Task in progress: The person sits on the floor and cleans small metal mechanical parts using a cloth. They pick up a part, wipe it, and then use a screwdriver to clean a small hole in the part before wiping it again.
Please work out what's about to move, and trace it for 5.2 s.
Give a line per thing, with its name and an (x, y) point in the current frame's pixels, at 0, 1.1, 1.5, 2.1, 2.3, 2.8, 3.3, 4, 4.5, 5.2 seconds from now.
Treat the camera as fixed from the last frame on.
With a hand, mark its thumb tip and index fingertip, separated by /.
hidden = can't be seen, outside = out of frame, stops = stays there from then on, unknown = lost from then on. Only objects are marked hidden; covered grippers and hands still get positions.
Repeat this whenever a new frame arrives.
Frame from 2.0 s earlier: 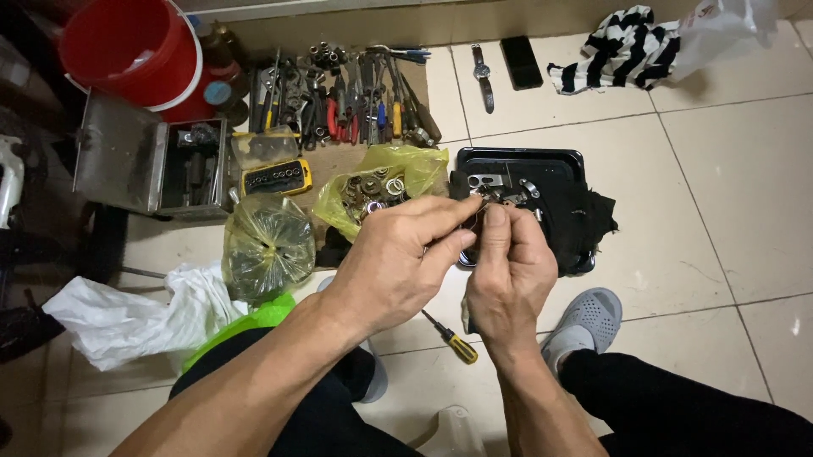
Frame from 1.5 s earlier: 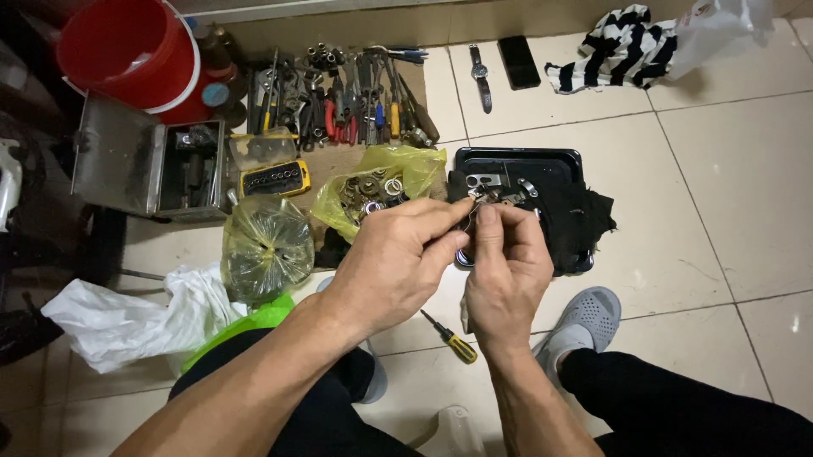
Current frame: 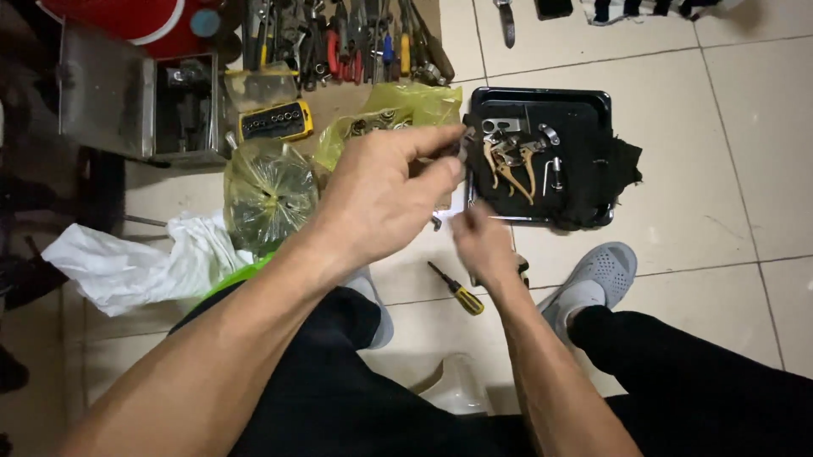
small silver metal clamp: (462, 147) (404, 121) (407, 120) (418, 134) (419, 135) (423, 135) (430, 138) (431, 141) (432, 146) (427, 151)
yellow and black screwdriver: (459, 291) (478, 202) (494, 205) (494, 208) (500, 207) (507, 209) (500, 219) (497, 221) (491, 225) (484, 226)
left hand: (445, 168)/(461, 138) (391, 134)/(403, 102) (404, 140)/(413, 96) (412, 153)/(422, 107) (413, 151)/(418, 109) (414, 150)/(425, 110) (415, 151)/(436, 115) (418, 153)/(438, 120) (418, 159)/(435, 125) (417, 165)/(431, 130)
right hand: (454, 218)/(460, 221) (492, 247)/(475, 207) (506, 237)/(497, 203) (502, 236)/(501, 198) (511, 233)/(514, 195) (514, 234)/(519, 191) (491, 241)/(513, 217) (513, 220)/(499, 239) (501, 223)/(483, 221) (492, 231)/(482, 245)

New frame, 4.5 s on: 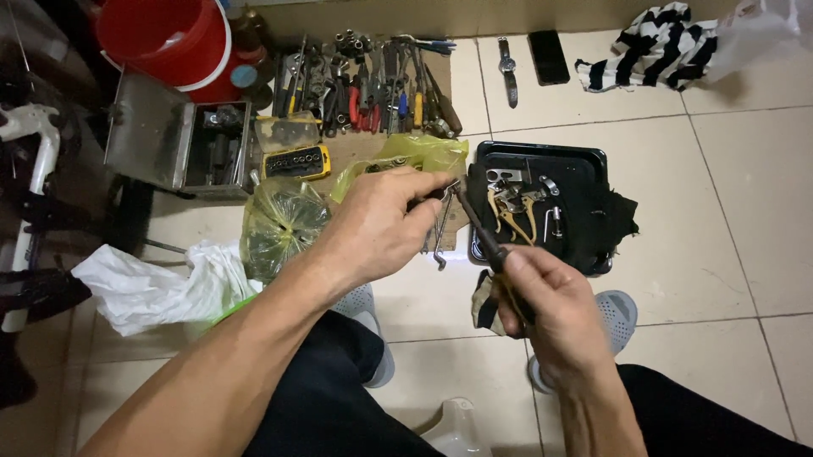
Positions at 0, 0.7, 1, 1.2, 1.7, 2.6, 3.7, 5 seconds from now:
small silver metal clamp: (448, 189) (444, 193) (442, 196) (439, 194) (434, 183) (458, 183) (518, 220) hidden
yellow and black screwdriver: (498, 258) (491, 259) (493, 260) (474, 284) (468, 332) (481, 352) stops
dirty beige and black striped rag: (489, 305) (489, 305) (489, 305) (489, 305) (489, 305) (517, 223) (546, 242) (528, 214)
left hand: (436, 199)/(451, 172) (435, 204)/(447, 176) (428, 202)/(447, 176) (433, 203)/(447, 168) (438, 198)/(445, 156) (446, 192)/(452, 165) (496, 233)/(516, 163) (476, 212)/(505, 148)
right hand: (507, 259)/(490, 257) (499, 266)/(490, 279) (493, 272)/(483, 257) (465, 291)/(472, 285) (487, 348)/(482, 342) (537, 236)/(539, 207) (551, 212)/(547, 196) (507, 224)/(523, 209)

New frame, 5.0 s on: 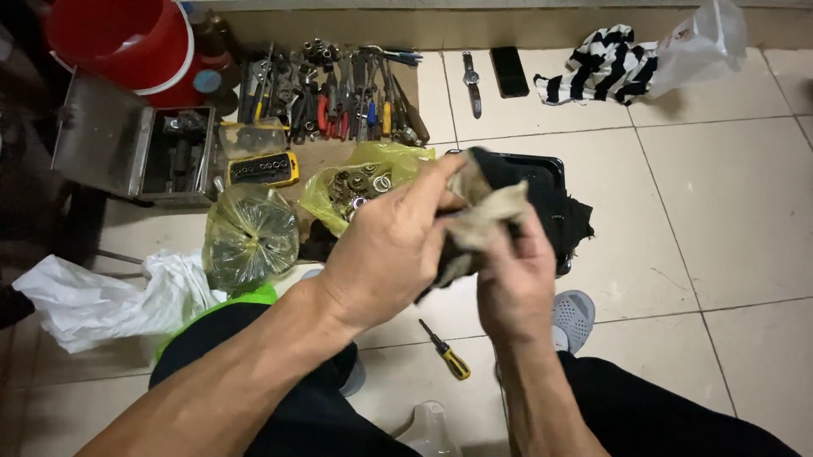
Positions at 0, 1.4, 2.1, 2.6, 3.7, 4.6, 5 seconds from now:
small silver metal clamp: hidden (462, 195) (465, 195) hidden (466, 184) (462, 217) (476, 216)
dirty beige and black striped rag: (480, 218) (475, 250) (451, 268) (477, 249) (458, 259) (478, 255) (487, 264)
left hand: (437, 218)/(462, 157) (449, 211)/(460, 178) (451, 216)/(463, 173) (456, 229)/(475, 186) (462, 205)/(474, 152) (461, 227)/(466, 218) (471, 225)/(479, 222)
right hand: (467, 229)/(481, 214) (482, 230)/(518, 183) (479, 279)/(464, 225) (501, 258)/(489, 205) (470, 233)/(497, 197) (492, 250)/(505, 211) (510, 230)/(523, 223)

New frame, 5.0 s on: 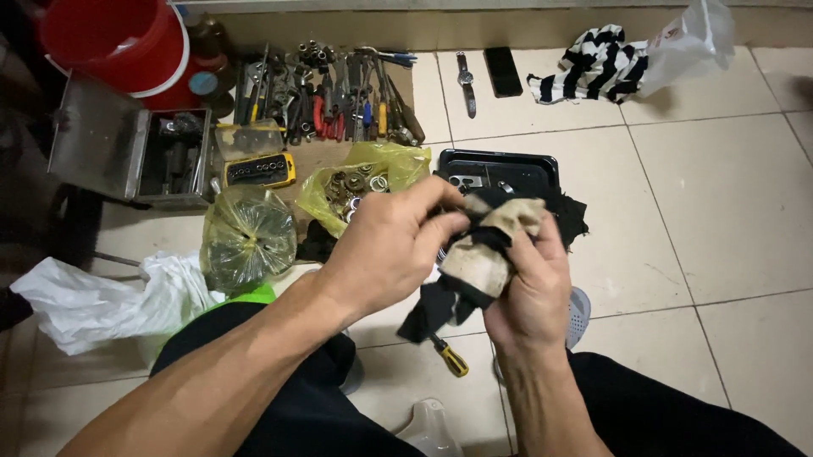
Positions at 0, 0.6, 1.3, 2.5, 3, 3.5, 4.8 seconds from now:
small silver metal clamp: (467, 209) (467, 208) (479, 216) (469, 190) (461, 193) (463, 191) (469, 198)
dirty beige and black striped rag: (480, 256) (505, 235) (493, 257) (508, 231) (489, 228) (480, 226) (477, 248)
left hand: (463, 218)/(472, 215) (448, 199)/(460, 199) (467, 212)/(476, 218) (455, 190)/(464, 176) (450, 192)/(459, 181) (457, 198)/(468, 186) (475, 211)/(471, 186)
right hand: (502, 224)/(514, 216) (527, 226)/(550, 196) (504, 242)/(523, 226) (522, 205)/(560, 187) (501, 228)/(507, 193) (461, 225)/(494, 187) (505, 205)/(511, 201)

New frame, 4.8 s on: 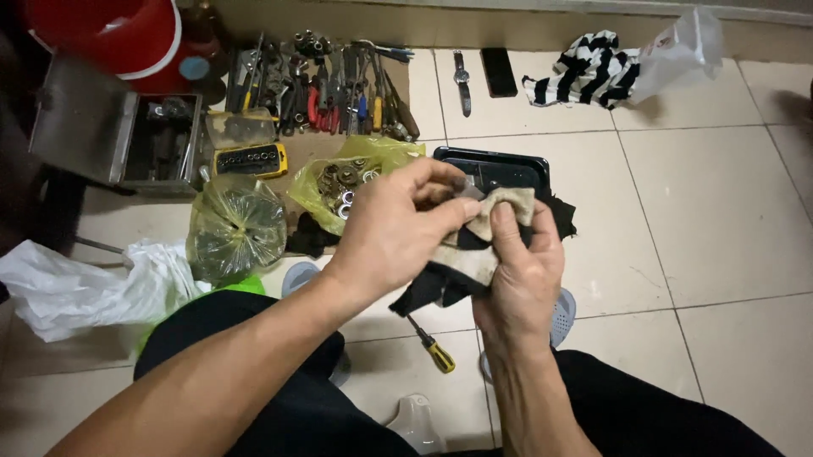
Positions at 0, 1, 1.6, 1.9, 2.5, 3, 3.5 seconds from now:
small silver metal clamp: (469, 193) (472, 198) (485, 233) (484, 235) (491, 224) (517, 234) (459, 203)
dirty beige and black striped rag: (474, 244) (513, 222) (541, 219) (517, 216) (532, 277) (569, 266) (538, 258)
left hand: (475, 206)/(471, 182) (469, 217)/(467, 179) (467, 266)/(517, 216) (472, 260)/(515, 233) (477, 251)/(500, 219) (510, 239)/(523, 211) (456, 200)/(461, 192)
right hand: (503, 202)/(509, 198) (547, 197)/(551, 186) (585, 189)/(539, 187) (508, 224)/(507, 212) (555, 235)/(555, 204) (536, 248)/(533, 212) (503, 237)/(478, 204)

